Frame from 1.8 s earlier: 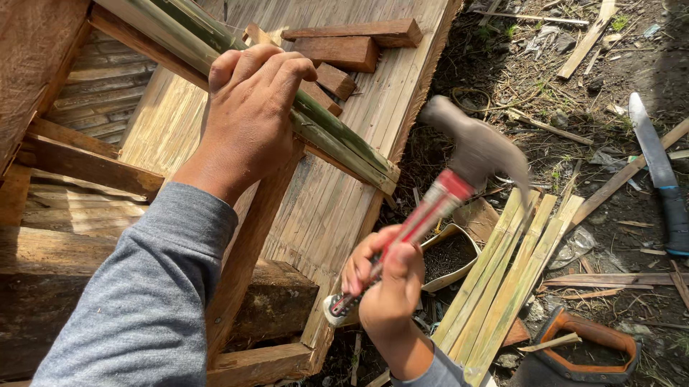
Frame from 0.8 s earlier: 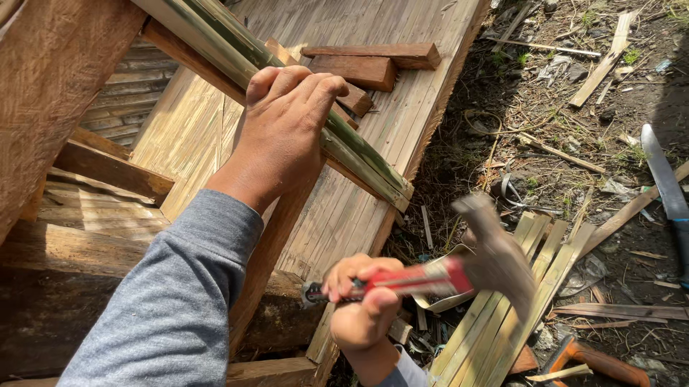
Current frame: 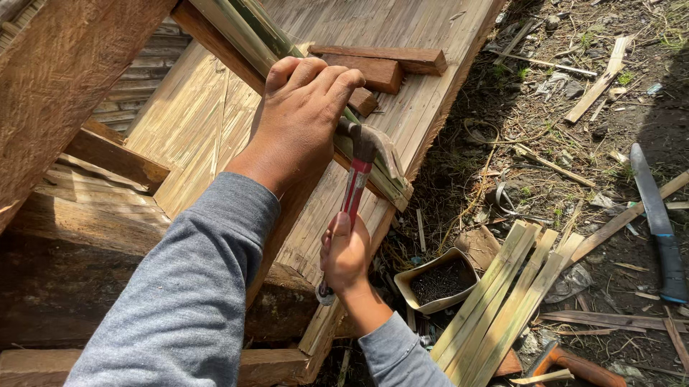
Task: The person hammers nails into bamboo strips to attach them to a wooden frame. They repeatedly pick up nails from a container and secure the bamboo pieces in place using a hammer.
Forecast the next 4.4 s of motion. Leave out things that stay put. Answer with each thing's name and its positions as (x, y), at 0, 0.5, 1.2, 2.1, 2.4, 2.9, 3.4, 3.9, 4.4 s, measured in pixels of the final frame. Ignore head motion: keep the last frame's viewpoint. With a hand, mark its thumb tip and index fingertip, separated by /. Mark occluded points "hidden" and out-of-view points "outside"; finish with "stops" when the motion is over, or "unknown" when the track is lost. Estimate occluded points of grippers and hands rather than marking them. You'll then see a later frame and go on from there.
claw hammer with red and blue handle: (355, 188) (422, 218) (453, 260) (391, 141) (383, 131) (399, 114) (390, 121) (468, 107) (364, 136)
left hand: (328, 115)/(355, 80) (355, 175)/(366, 149) (426, 257)/(424, 257) (277, 24)/(282, 0) (303, 33)/(314, 41) (303, 70)/(314, 76) (297, 51)/(317, 22) (304, 39)/outside (311, 42)/outside
right hand: (348, 225)/(334, 245) (413, 244)/(407, 256) (464, 294)/(471, 291) (406, 199)/(388, 220) (396, 186)/(384, 214) (425, 170)/(407, 198) (418, 178)/(398, 206) (413, 167)/(389, 183) (404, 171)/(383, 187)

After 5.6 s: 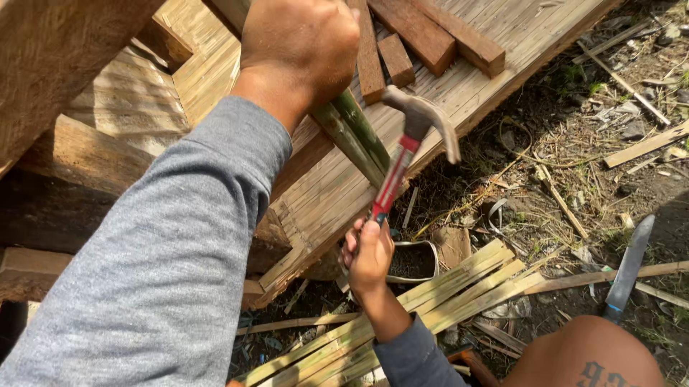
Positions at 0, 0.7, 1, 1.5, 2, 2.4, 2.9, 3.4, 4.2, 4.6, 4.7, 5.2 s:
claw hammer with red and blue handle: (397, 172) (398, 216) (382, 222) (412, 232) (436, 282) (413, 241) (343, 213) (377, 232) (363, 194) (329, 158) (480, 380) (308, 172)
left hand: (346, 37)/(320, 62) (345, 42)/(314, 63) (347, 56)/(321, 69) (373, 235)/(371, 236) (387, 227)/(389, 228) (338, 232)/(343, 224) (196, 73)/(201, 75) (231, 64)/(230, 75) (184, 15)/(126, 40) (177, 16)/(134, 54) (175, 17)/(132, 55) (171, 25)/(131, 63)
right hand: (373, 241)/(360, 240) (365, 251)/(362, 243) (369, 247)/(370, 247) (410, 272)/(408, 286) (426, 311)/(423, 324) (388, 307)/(401, 288) (345, 301)/(346, 277) (336, 320)/(330, 282) (344, 285)/(335, 270) (319, 276)/(319, 260) (338, 334)/(322, 302) (309, 282)/(302, 263)

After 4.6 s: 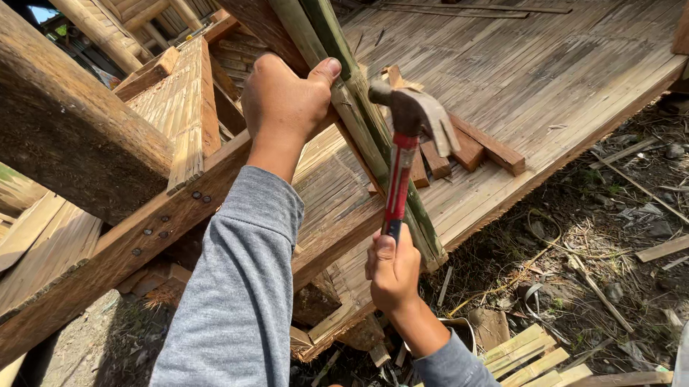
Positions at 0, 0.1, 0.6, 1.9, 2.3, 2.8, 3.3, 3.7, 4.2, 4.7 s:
claw hammer with red and blue handle: (401, 172) (532, 326) (385, 181) (464, 283) (467, 371) (460, 341) (447, 258) (377, 171) (360, 188) (333, 165)
left hand: (334, 73)/(295, 93) (334, 73)/(295, 93) (336, 75)/(298, 96) (403, 185)/(396, 175) (418, 304)/(417, 303) (417, 298)/(421, 298) (297, 185)/(304, 183) (245, 48)/(250, 49) (231, 44)/(234, 40) (228, 40)/(226, 30)
right hand: (389, 260)/(382, 257) (411, 294)/(393, 277) (381, 264)/(369, 258) (453, 330)/(456, 340) outside outside (433, 320)/(429, 325) (373, 263)/(378, 261) (319, 273)/(332, 248) (318, 247)/(331, 240)

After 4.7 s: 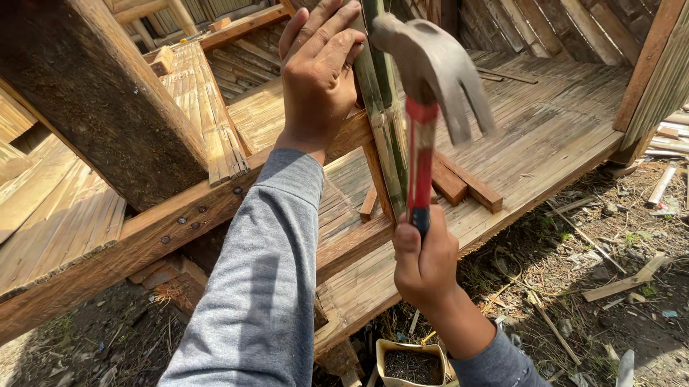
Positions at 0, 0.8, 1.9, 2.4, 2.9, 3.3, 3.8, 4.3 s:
claw hammer with red and blue handle: (421, 151) (423, 152) (505, 290) (400, 178) (448, 225) (485, 297) (436, 304) (475, 342)
left hand: (355, 42)/(360, 35) outside outside outside (392, 6)/outside (409, 382)/(402, 373) outside outside
right hand: (403, 212)/(403, 212) (421, 230)/(423, 238) (427, 257)/(415, 250) (409, 233)/(417, 223) (438, 267)/(435, 279) (461, 341)/(452, 345) (444, 363)/(442, 360) (464, 368)/(466, 375)

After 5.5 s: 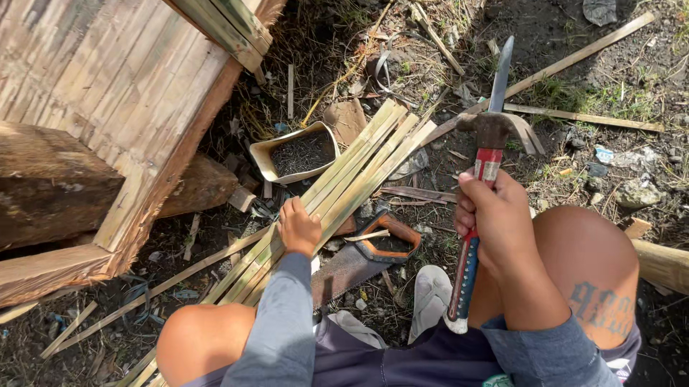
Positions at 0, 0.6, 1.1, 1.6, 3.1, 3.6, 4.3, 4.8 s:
claw hammer with red and blue handle: (481, 199) (466, 192) (464, 188) (358, 192) (295, 243) (292, 218) (273, 258) (215, 230)
long split bamboo strip: hidden (319, 189) (332, 197) (323, 175) outside hidden hidden hidden
left hand: (318, 218)/(297, 198) (309, 209)/(295, 196) (330, 214)/(325, 206) (297, 237)/(278, 222) (25, 375)/(25, 334) outside/(2, 339) unknown
right hand: (464, 179)/(467, 183) (451, 181)/(455, 189) (432, 178)/(433, 172) (356, 153)/(353, 153) (274, 243)/(263, 233) (266, 250)/(259, 242) (192, 257)/(192, 249) (115, 218)/(105, 202)

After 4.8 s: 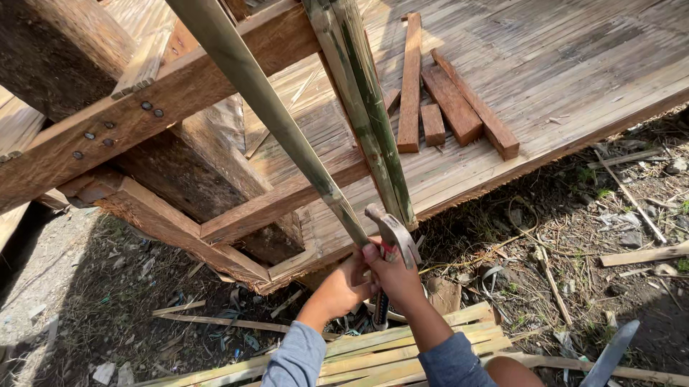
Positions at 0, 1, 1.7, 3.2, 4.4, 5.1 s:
claw hammer with red and blue handle: (388, 263) (394, 267) (387, 259) (386, 268) (384, 268) (402, 304)
long split bamboo strip: (264, 97) (355, 150) (399, 211) (359, 173) (379, 187) (389, 206)
left hand: (377, 287)/(381, 259) (386, 211)/(381, 213) (390, 272)/(393, 276) (338, 294)/(353, 287) (403, 259)/(407, 259) (405, 255)/(406, 259)
right hand: (371, 242)/(368, 236) (396, 246)/(394, 246) (396, 240)/(393, 243) (395, 245)/(396, 246) (399, 253)/(399, 249) (394, 310)/(385, 302)

